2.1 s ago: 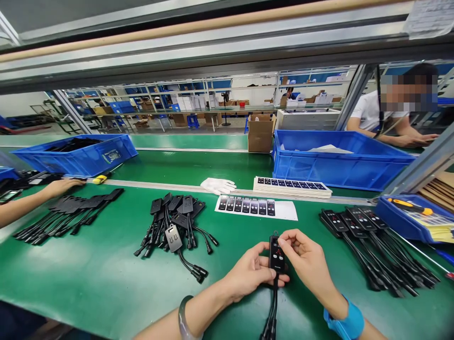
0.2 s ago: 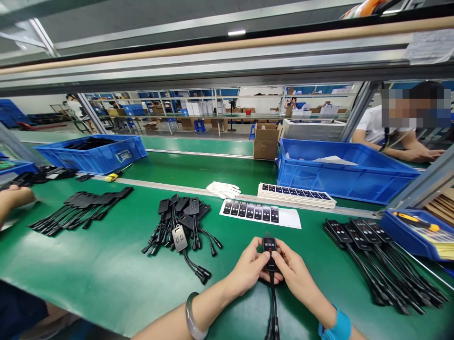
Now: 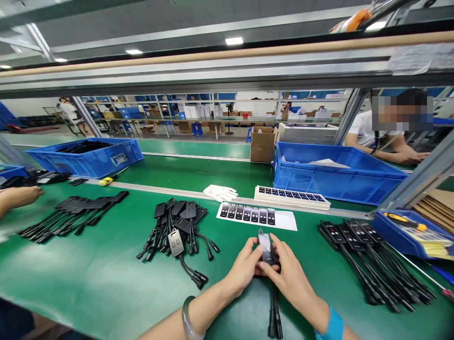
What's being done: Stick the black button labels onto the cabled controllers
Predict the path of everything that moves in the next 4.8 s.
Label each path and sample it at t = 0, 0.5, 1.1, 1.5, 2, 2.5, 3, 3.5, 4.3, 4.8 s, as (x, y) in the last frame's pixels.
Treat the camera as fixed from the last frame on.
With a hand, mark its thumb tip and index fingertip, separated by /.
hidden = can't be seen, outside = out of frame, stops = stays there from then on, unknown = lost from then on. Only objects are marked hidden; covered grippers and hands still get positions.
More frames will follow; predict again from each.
black cabled controller: (266, 249) (339, 233) (328, 232) stops
black cabled controller: hidden hidden hidden hidden (212, 211) (265, 253) (273, 261) (274, 261) (268, 254) (265, 258)
black button label: (266, 247) (338, 231) (329, 231) stops
black button label: (271, 217) (271, 217) (270, 226) (281, 223) (276, 242) (275, 256) (275, 259) (276, 259) (268, 252) (265, 254)
left hand: (265, 243)/(267, 244) (252, 242)/(246, 225) (254, 247)/(248, 229) (231, 225)/(229, 210) (217, 217)/(212, 205) (274, 269)/(269, 250) (281, 282)/(276, 254) (283, 278)/(276, 256) (266, 255)/(268, 252) (271, 253)/(267, 253)
right hand: (265, 258)/(266, 236) (346, 236)/(346, 230) (274, 216)/(273, 216) (297, 219)/(297, 219) (289, 236)/(289, 235) (284, 241)/(283, 244) (279, 247)/(279, 250) (278, 246)/(279, 249) (263, 266)/(264, 239) (269, 255)/(263, 237)

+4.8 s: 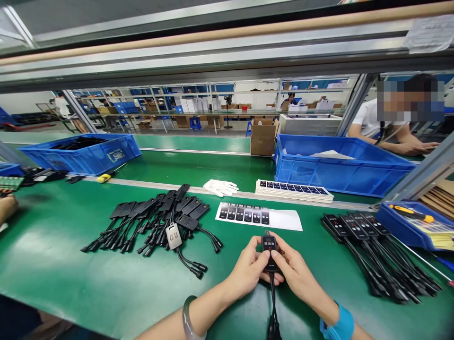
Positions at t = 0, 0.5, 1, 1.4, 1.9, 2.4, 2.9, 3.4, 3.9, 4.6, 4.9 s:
black cabled controller: (269, 253) (276, 261) (276, 262) (276, 262) (267, 245) (331, 223) stops
black cabled controller: hidden hidden hidden hidden hidden hidden hidden hidden (195, 213) (264, 244) (273, 252)
black button label: (269, 249) (276, 259) (276, 260) (276, 260) (267, 244) (330, 221) (334, 223) stops
black button label: (265, 216) (265, 216) (265, 216) (265, 216) (265, 216) (265, 216) (265, 216) (280, 215) (276, 235) (284, 240) (283, 252)
left hand: (274, 248)/(271, 247) (280, 256)/(277, 255) (281, 257)/(276, 257) (280, 257)/(276, 256) (269, 241)/(268, 240) (247, 236)/(244, 221) (249, 238)/(245, 224) (241, 231)/(240, 217) (204, 222)/(196, 219) (276, 257)/(268, 247) (278, 267)/(273, 249)
right hand: (273, 250)/(265, 232) (275, 247)/(266, 239) (275, 248)/(265, 241) (275, 248)/(265, 241) (268, 257)/(271, 229) (334, 228)/(336, 222) (282, 215)/(278, 211) (290, 213)/(290, 215) (288, 231)/(288, 233) (297, 233)/(296, 236) (288, 236)/(289, 241)

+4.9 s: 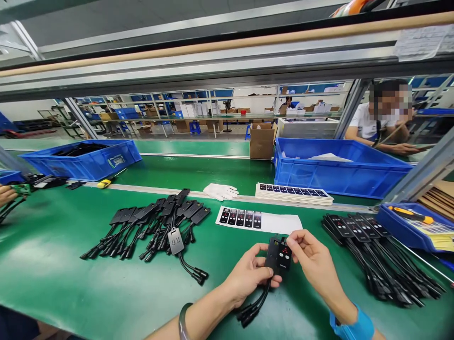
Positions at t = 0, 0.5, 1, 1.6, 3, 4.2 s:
black cabled controller: (274, 256) (278, 261) (279, 261) (280, 262) (321, 220) hidden
black button label: (284, 256) (281, 258) (283, 260) (282, 261) (321, 218) hidden
black button label: (257, 220) (257, 220) (257, 220) (257, 220) (257, 220) (272, 227)
left hand: (279, 272)/(274, 253) (285, 280)/(277, 257) (287, 277)/(276, 258) (286, 280)/(275, 260) (256, 244)/(254, 228) (233, 233)/(238, 222)
right hand: (289, 239)/(290, 244) (282, 245)/(284, 249) (282, 244)/(284, 250) (281, 244)/(285, 233) (323, 225)/(321, 211) (283, 222)/(282, 223)

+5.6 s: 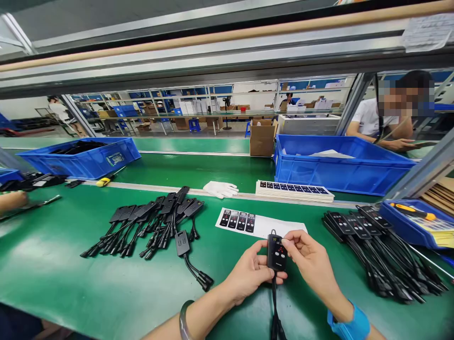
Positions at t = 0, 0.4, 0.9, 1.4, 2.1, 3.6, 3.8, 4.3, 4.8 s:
black cabled controller: (275, 253) (277, 256) (279, 258) (276, 255) (266, 245) hidden hidden hidden hidden
black cabled controller: hidden hidden hidden hidden (193, 208) (193, 208) (192, 210) (181, 197) (247, 227)
black button label: (280, 254) (280, 256) (282, 258) (276, 253) (266, 244) hidden hidden hidden hidden
black button label: (250, 223) (250, 223) (250, 223) (250, 223) (250, 223) (261, 231) (273, 240) (271, 242) (281, 246)
white label backing sheet: (261, 227) (261, 227) (261, 227) (261, 227) (261, 227) (269, 232) (263, 231) stops
left hand: (284, 276)/(277, 248) (286, 277)/(280, 251) (287, 277)/(280, 253) (275, 260)/(273, 251) (269, 242)/(267, 240) (227, 237)/(234, 225) (199, 215)/(199, 208) (189, 202)/(182, 196) (250, 228)/(245, 229)
right hand: (283, 240)/(285, 243) (281, 242)/(283, 245) (281, 242)/(283, 246) (273, 249)/(273, 236) (268, 255)/(268, 231) (272, 226)/(270, 227) (285, 236)/(284, 236) (287, 241)/(285, 239) (292, 239)/(291, 238)

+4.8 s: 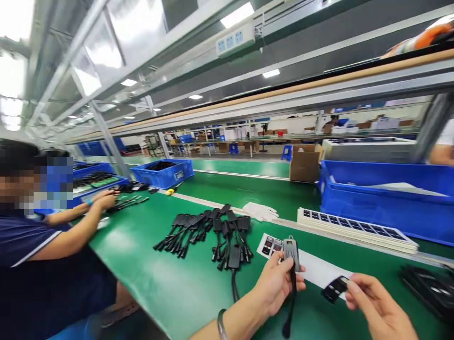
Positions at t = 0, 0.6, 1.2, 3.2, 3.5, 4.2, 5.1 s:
black cabled controller: (291, 255) (331, 300) (333, 304) hidden (321, 280) (447, 278) hidden
black button label: (335, 289) (335, 298) (336, 301) hidden (320, 280) (447, 275) hidden
left hand: (296, 256)/(289, 257) (340, 331)/(329, 295) (348, 330)/(331, 300) unknown
right hand: (350, 284)/(348, 283) (338, 286)/(338, 288) (336, 287)/(337, 290) unknown

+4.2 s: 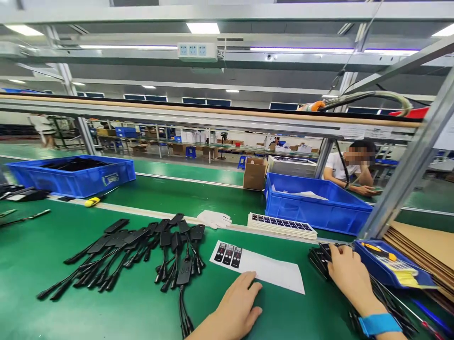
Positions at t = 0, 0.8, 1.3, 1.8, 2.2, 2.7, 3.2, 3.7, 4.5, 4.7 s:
black cabled controller: (197, 232) (193, 237) (194, 227) (247, 271) (265, 285) (266, 283) stops
black button label: (236, 257) hidden hidden hidden (269, 284) (283, 271) (284, 274) (270, 288) (271, 292) (271, 292)
left hand: (257, 313)/(264, 290) (215, 253)/(212, 237) (199, 242)/(197, 222) (254, 272)/(250, 273) (272, 312)/(267, 285) (272, 310)/(265, 288) (273, 312)/(266, 290) (275, 316)/(268, 291) stops

